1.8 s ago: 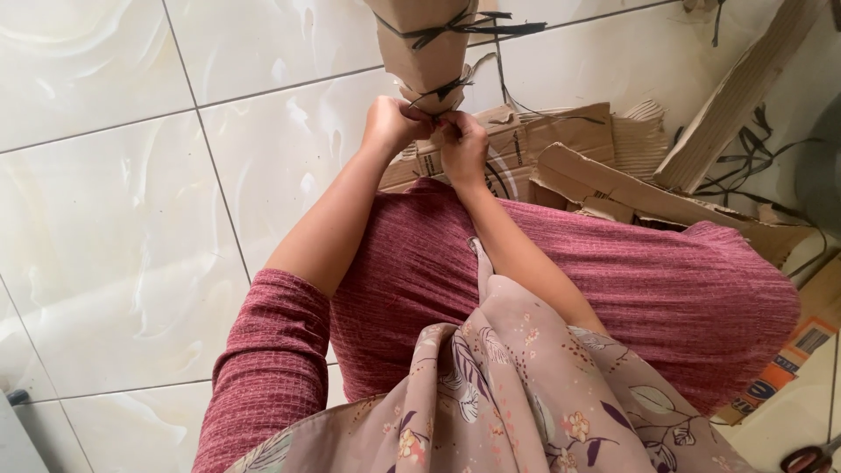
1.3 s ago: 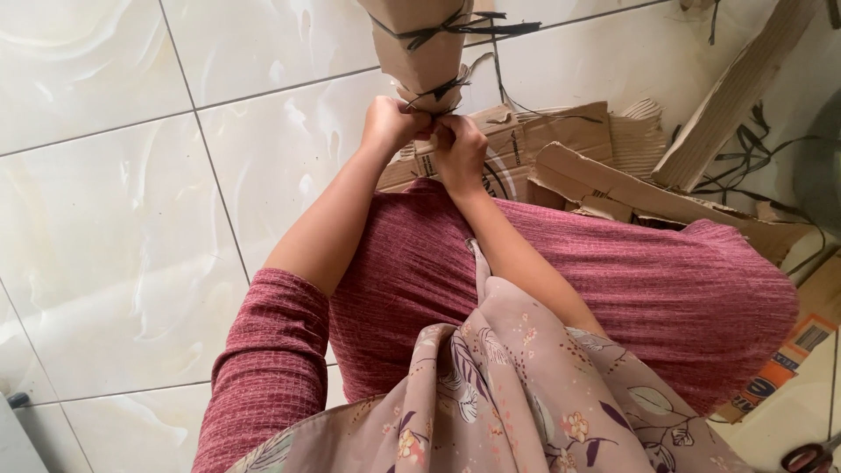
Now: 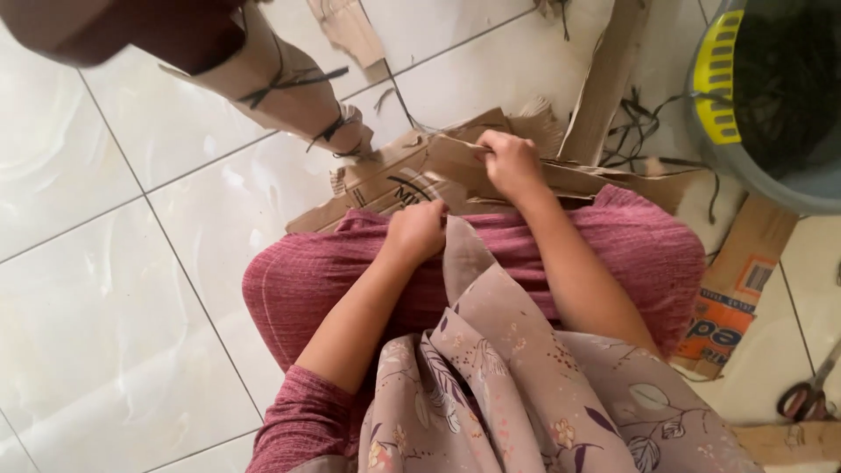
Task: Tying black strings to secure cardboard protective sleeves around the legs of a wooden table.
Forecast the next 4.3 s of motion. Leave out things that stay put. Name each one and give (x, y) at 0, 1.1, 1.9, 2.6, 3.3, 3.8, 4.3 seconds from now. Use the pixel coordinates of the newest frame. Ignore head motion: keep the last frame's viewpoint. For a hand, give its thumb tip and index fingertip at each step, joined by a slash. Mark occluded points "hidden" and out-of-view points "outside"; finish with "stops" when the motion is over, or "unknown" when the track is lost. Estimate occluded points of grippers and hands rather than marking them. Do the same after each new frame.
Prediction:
wooden table: (145, 33) outside outside outside outside outside outside
long printed cardboard strip: (559, 177) (479, 186) stops
left hand: (448, 224)/(443, 214) (314, 136)/(272, 107) (262, 159)/(233, 138) (420, 196)/(342, 165) (447, 166)/(452, 137) (439, 154)/(423, 111) (425, 150)/(379, 97)
right hand: (486, 152)/(478, 154) (291, 149)/(322, 96) (265, 165)/(293, 132) (434, 124)/(432, 107) (529, 26)/outside (444, 82)/(457, 77) (408, 84)/(426, 95)

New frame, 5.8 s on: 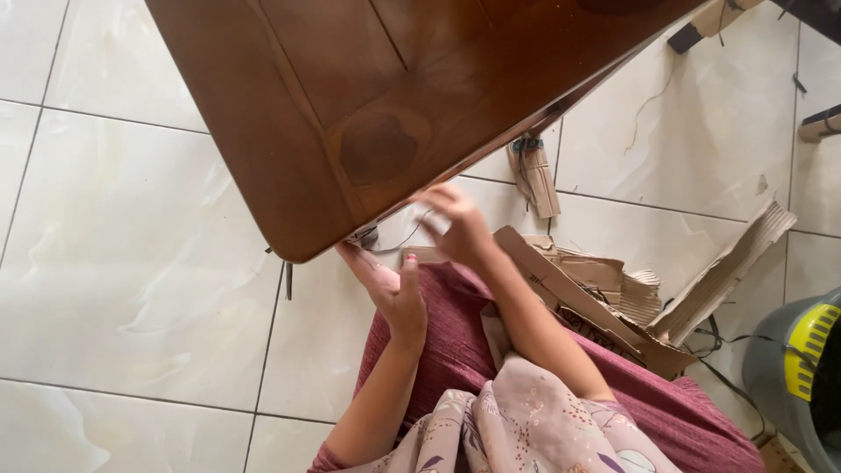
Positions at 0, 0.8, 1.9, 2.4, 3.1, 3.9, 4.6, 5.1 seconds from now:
wooden table: (394, 92) (419, 99) (386, 123) stops
folded cardboard sleeve: hidden hidden (525, 274) (536, 242) (524, 219) (460, 194) (471, 194) (474, 193)
long printed cardboard strip: hidden hidden (588, 341) (611, 324) (611, 292) (611, 292) (611, 292) (590, 284)
left hand: (413, 258)/(341, 244) (395, 277)/(328, 242) (514, 363)/(508, 359) (565, 254)/(548, 261) (514, 238)/(521, 228) (445, 208)/(434, 215) (469, 211)/(455, 205) (510, 236)/(489, 222)
right hand: (417, 219)/(410, 195) (473, 193)/(483, 179) (570, 297)/(580, 280) (583, 282)/(588, 286) (559, 295)/(575, 270) (509, 207)/(509, 183) (504, 203)/(515, 179) (562, 269)/(573, 275)

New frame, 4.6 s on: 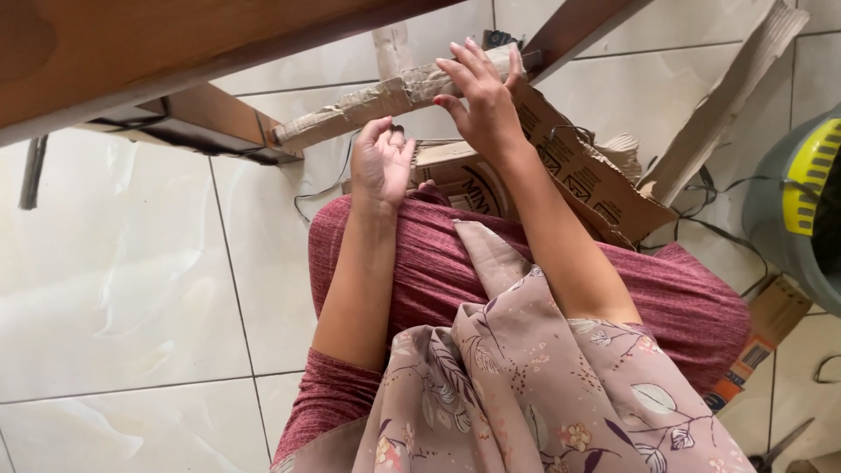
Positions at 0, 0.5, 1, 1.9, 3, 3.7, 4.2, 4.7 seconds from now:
long printed cardboard strip: (585, 171) (568, 166) (564, 172) stops
black string: hidden hidden hidden (448, 95) (409, 84) (374, 92) (383, 114) (384, 123)
left hand: (391, 119)/(385, 116) (452, 136)/(431, 126) (493, 171)/(487, 154) (406, 47)/(417, 34) (358, 126)/(375, 116) (351, 116)/(350, 106) (372, 87)/(368, 93) (384, 98)/(377, 98)
right hand: (435, 98)/(438, 63) (532, 158)/(547, 161) (501, 160)/(500, 156) (458, 146)/(445, 150) (419, 104)/(405, 107) (383, 110)/(376, 122) (392, 121)/(390, 136) (388, 121)/(381, 125)

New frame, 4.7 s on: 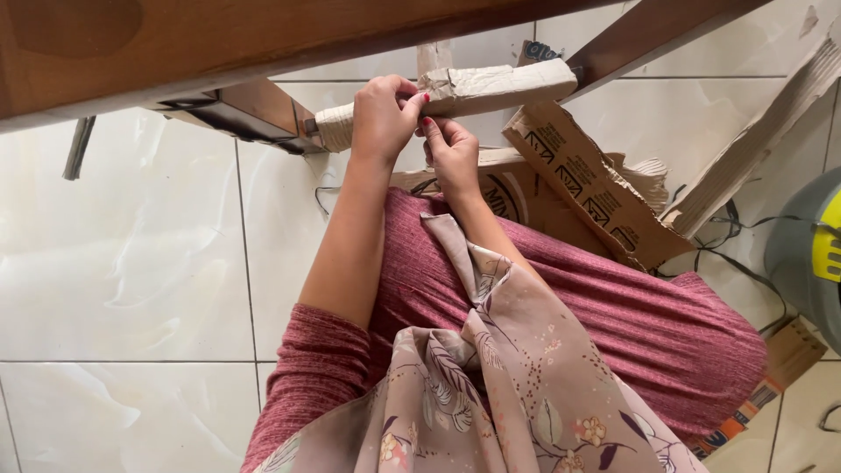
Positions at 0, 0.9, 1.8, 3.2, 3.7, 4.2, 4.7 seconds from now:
black string: (420, 121) (422, 141) (434, 127) (457, 113) (450, 120) (438, 114) (430, 120)
left hand: (424, 96)/(417, 95) (433, 108)/(409, 106) (437, 118)/(425, 117) (450, 120)/(446, 111) (448, 127)/(454, 122) (437, 113)/(434, 116) (421, 109)/(432, 78)
right hand: (425, 119)/(418, 123) (420, 149)/(416, 149) (446, 138)/(442, 145) (432, 158)/(424, 160) (458, 115)/(456, 118) (434, 130)/(453, 117) (439, 122)/(434, 113)

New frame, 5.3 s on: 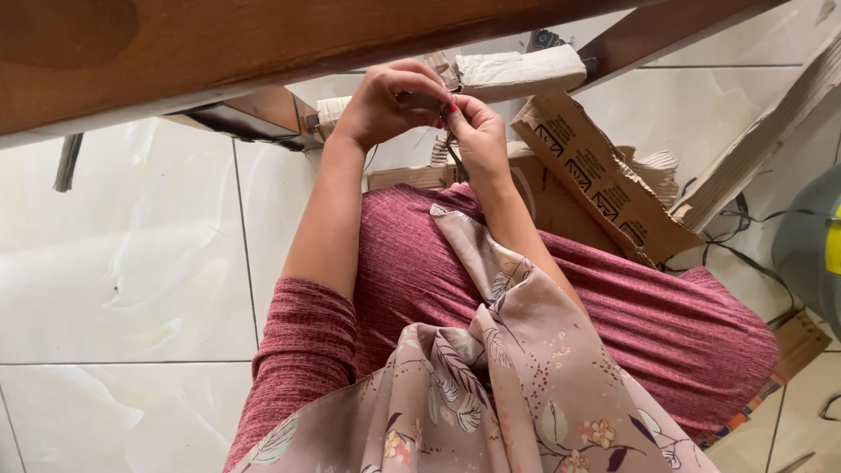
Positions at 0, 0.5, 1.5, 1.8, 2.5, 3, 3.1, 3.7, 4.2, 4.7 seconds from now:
black string: (448, 125) (447, 121) (429, 106) (427, 99) (434, 108) (439, 102) (440, 102) (441, 99) (444, 87) (442, 91)
left hand: (450, 121)/(451, 102) (447, 105)/(435, 113) (405, 66)/(415, 77) (395, 54)/(409, 68) (431, 101)/(432, 95) (419, 100)/(431, 97) (421, 98)/(432, 96) (436, 106)/(444, 106) (440, 102)/(431, 107) (418, 118)/(425, 73)
right hand: (446, 105)/(438, 101) (444, 104)/(441, 99) (455, 154)/(442, 153) (441, 132)/(434, 136) (430, 121)/(425, 123) (441, 126)/(440, 135) (448, 125)/(452, 133) (448, 69)/(439, 88) (436, 111)/(449, 107) (442, 107)/(440, 99)

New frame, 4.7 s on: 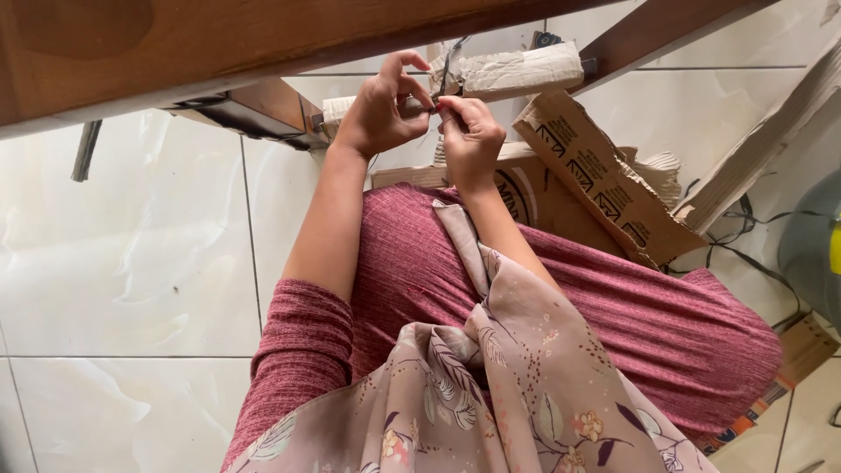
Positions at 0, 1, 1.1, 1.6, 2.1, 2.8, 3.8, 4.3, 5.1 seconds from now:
black string: (440, 89) (442, 90) (442, 92) (435, 108) (437, 96) stops
thin black string: hidden hidden hidden hidden (339, 172) (339, 172) (520, 70) (511, 85) (507, 118)
left hand: (418, 117)/(424, 72) (422, 107)/(414, 79) (417, 105)/(409, 76) (414, 87)/(409, 89) (475, 212)/(464, 192) (492, 230)/(490, 235) (529, 94)/(533, 77) (536, 86)/(542, 62) (544, 65)/(515, 93)
right hand: (442, 106)/(439, 98) (436, 105)/(434, 101) (438, 105)/(437, 102) (447, 132)/(438, 139) (529, 194)/(528, 185) (398, 150)/(388, 146) (541, 123)/(543, 122) (530, 124)/(532, 118) (524, 113)/(531, 114)

